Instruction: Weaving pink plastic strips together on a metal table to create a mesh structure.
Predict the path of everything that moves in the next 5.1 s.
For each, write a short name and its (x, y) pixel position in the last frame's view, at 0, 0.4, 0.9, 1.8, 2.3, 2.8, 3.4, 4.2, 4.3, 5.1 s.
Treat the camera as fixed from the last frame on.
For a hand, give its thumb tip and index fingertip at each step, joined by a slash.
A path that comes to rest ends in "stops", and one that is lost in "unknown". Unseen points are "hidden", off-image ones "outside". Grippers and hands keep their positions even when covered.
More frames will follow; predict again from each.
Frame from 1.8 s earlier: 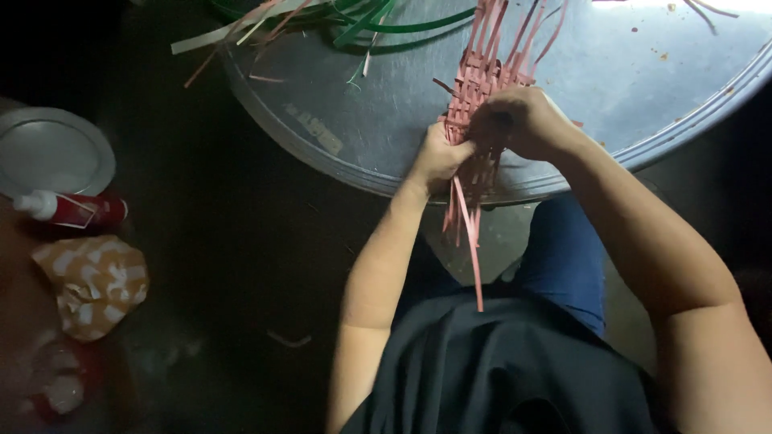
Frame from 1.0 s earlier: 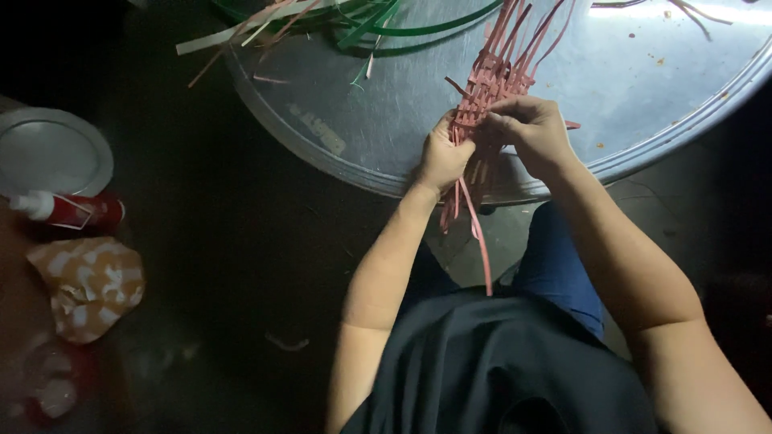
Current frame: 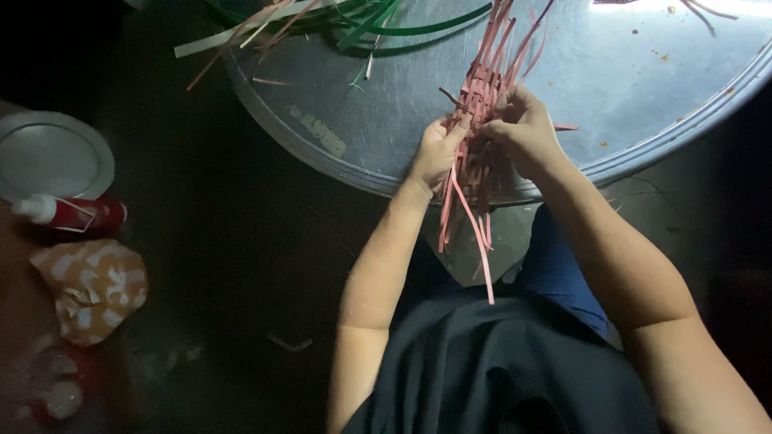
left hand: (475, 112)/(478, 118) (468, 116)/(479, 112) (470, 118)/(479, 111) (478, 111)/(474, 124) (462, 120)/(467, 116) (467, 115)/(471, 118) (474, 116)/(478, 121) (456, 115)/(467, 123) (459, 114)/(471, 124) (450, 108)/(460, 122)
right hand: (480, 123)/(492, 107) (484, 124)/(494, 109) (480, 119)/(495, 112) (472, 126)/(468, 107) (477, 117)/(489, 109) (479, 124)/(477, 122) (483, 127)/(483, 127) (486, 124)/(479, 126) (487, 125)/(479, 126) (540, 112)/(546, 111)

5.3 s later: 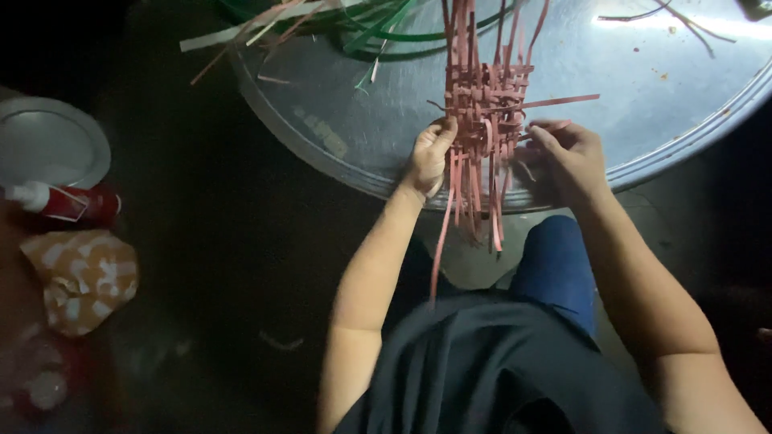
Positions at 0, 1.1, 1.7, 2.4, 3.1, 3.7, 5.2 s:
left hand: (458, 116)/(467, 130) (468, 116)/(477, 136) (470, 113)/(475, 140) (473, 115)/(475, 137) (485, 119)/(479, 146) (483, 117)/(479, 133) (425, 111)/(451, 99)
right hand: (528, 128)/(529, 130) (513, 118)/(508, 121) (518, 118)/(515, 123) (499, 122)/(507, 125) (505, 122)/(506, 125) (484, 137)/(489, 134) (463, 183)/(448, 133)

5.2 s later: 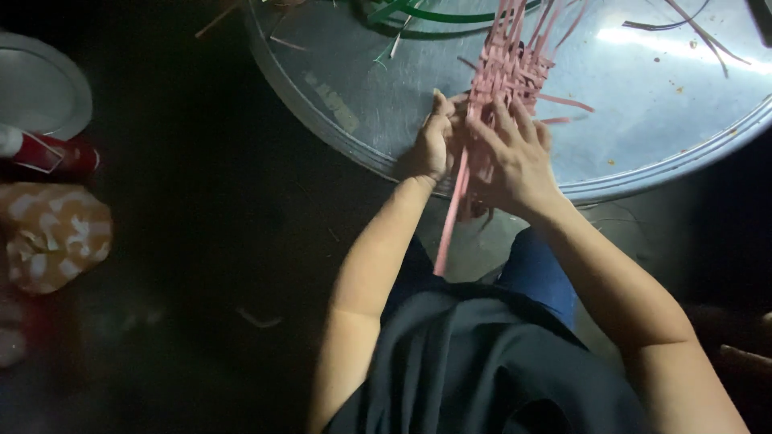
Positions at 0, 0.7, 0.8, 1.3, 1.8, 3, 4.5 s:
pink woven plastic strip mesh: (507, 92) (552, 60) (542, 62) (538, 82) (505, 74) (477, 62) (456, 59)
left hand: (447, 96)/(473, 87) (470, 105)/(482, 90) (472, 105)/(476, 86) (493, 135)/(469, 111) (515, 106)/(511, 126) (488, 111)/(478, 108) (479, 106)/(477, 101)
right hand: (475, 174)/(468, 121) (581, 145)/(590, 116) (581, 139)/(589, 113) (558, 114)/(561, 101) (541, 129)/(544, 124) (504, 133)/(502, 127) (511, 142)/(517, 138)

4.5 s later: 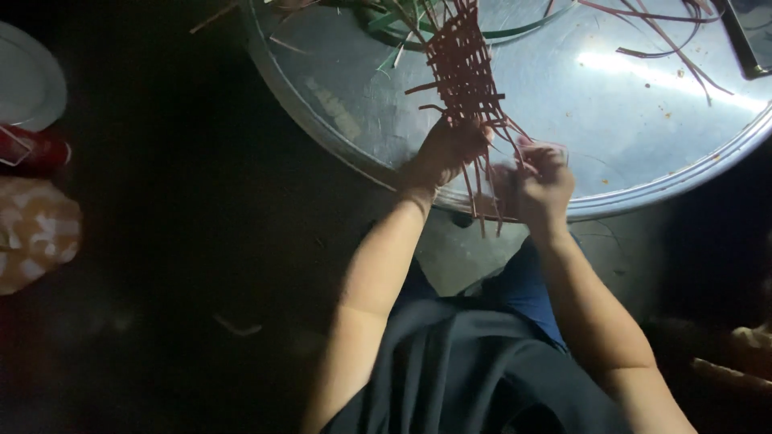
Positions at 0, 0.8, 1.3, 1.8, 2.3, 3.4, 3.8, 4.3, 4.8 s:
pink woven plastic strip mesh: (462, 72) (463, 72) (466, 79) (496, 85) (500, 89) (488, 36) (494, 37) (476, 29) (492, 36)
left hand: (482, 120)/(480, 115) (479, 124)/(470, 116) (474, 118)/(472, 117) (494, 133)/(487, 129) (511, 138)/(505, 124) (492, 77)/(485, 68) (497, 78)/(492, 74) (482, 68)/(476, 55) (494, 77)/(489, 68)
right hand: (515, 157)/(520, 153) (525, 147)/(525, 149) (501, 150)/(517, 135) (505, 152)/(505, 148) (515, 159)/(520, 160) (505, 69)/(514, 64) (545, 65)/(533, 43) (483, 116)/(476, 115) (518, 82)/(510, 74)

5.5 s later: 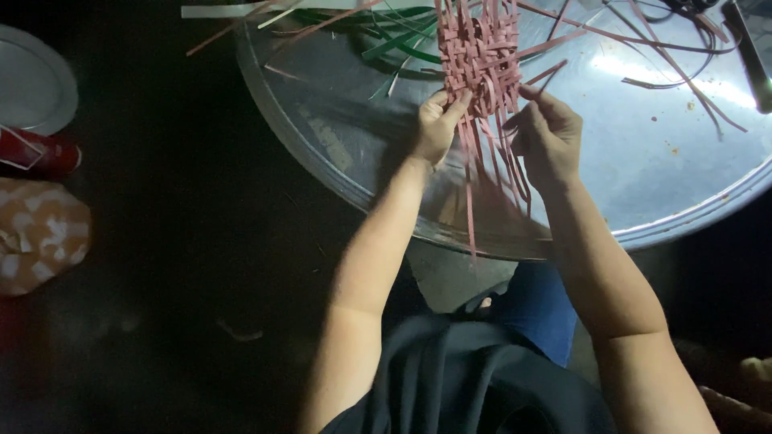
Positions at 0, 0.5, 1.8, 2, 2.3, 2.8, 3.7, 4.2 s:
pink woven plastic strip mesh: (481, 63) (483, 68) (493, 86) (494, 83) (494, 80) (493, 79) (493, 82) (488, 82)
left hand: (475, 91)/(475, 93) (477, 93)/(477, 95) (484, 98)/(488, 107) (482, 100)/(485, 109) (491, 93)/(490, 108) (492, 88)/(489, 106) (491, 93)/(493, 102) (485, 88)/(481, 106)
right hand: (529, 104)/(519, 92) (514, 105)/(498, 107) (491, 120)/(486, 136) (492, 116)/(486, 133) (491, 117)/(484, 131) (493, 117)/(487, 131) (484, 112)/(483, 121) (488, 124)/(493, 125)

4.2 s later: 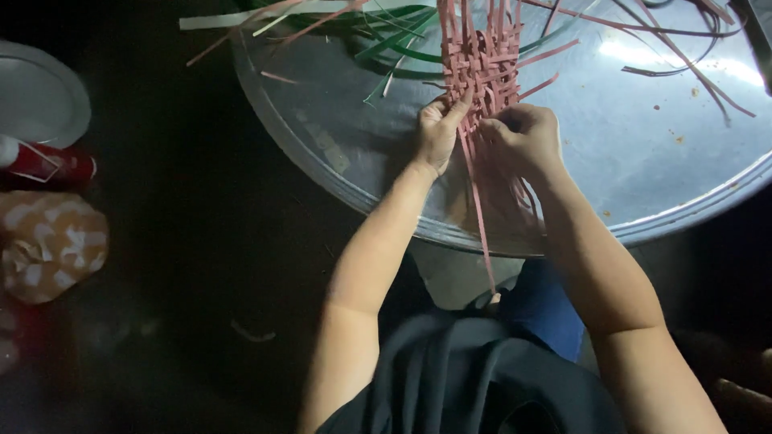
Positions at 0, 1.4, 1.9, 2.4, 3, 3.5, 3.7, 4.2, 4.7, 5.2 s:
pink woven plastic strip mesh: (481, 80) (514, 114) (525, 130) (525, 135) (508, 118) (504, 144) (503, 135) (482, 105) (480, 111) (487, 124)
left hand: (477, 87)/(474, 105) (500, 125)/(505, 133) (505, 139)/(514, 133) (510, 156)/(515, 137) (500, 130)/(497, 120) (480, 120)/(496, 125) (488, 118)/(484, 127) (468, 93)/(466, 99) (462, 97)/(464, 115) (476, 100)/(480, 121)
right hand: (484, 122)/(490, 122) (555, 87)/(547, 87) (583, 98)/(603, 75) (579, 63)/(589, 56) (567, 77)/(559, 86) (533, 98)/(532, 109) (528, 96)/(527, 105) (488, 117)/(492, 119) (491, 107)/(494, 115) (497, 113)/(499, 120)

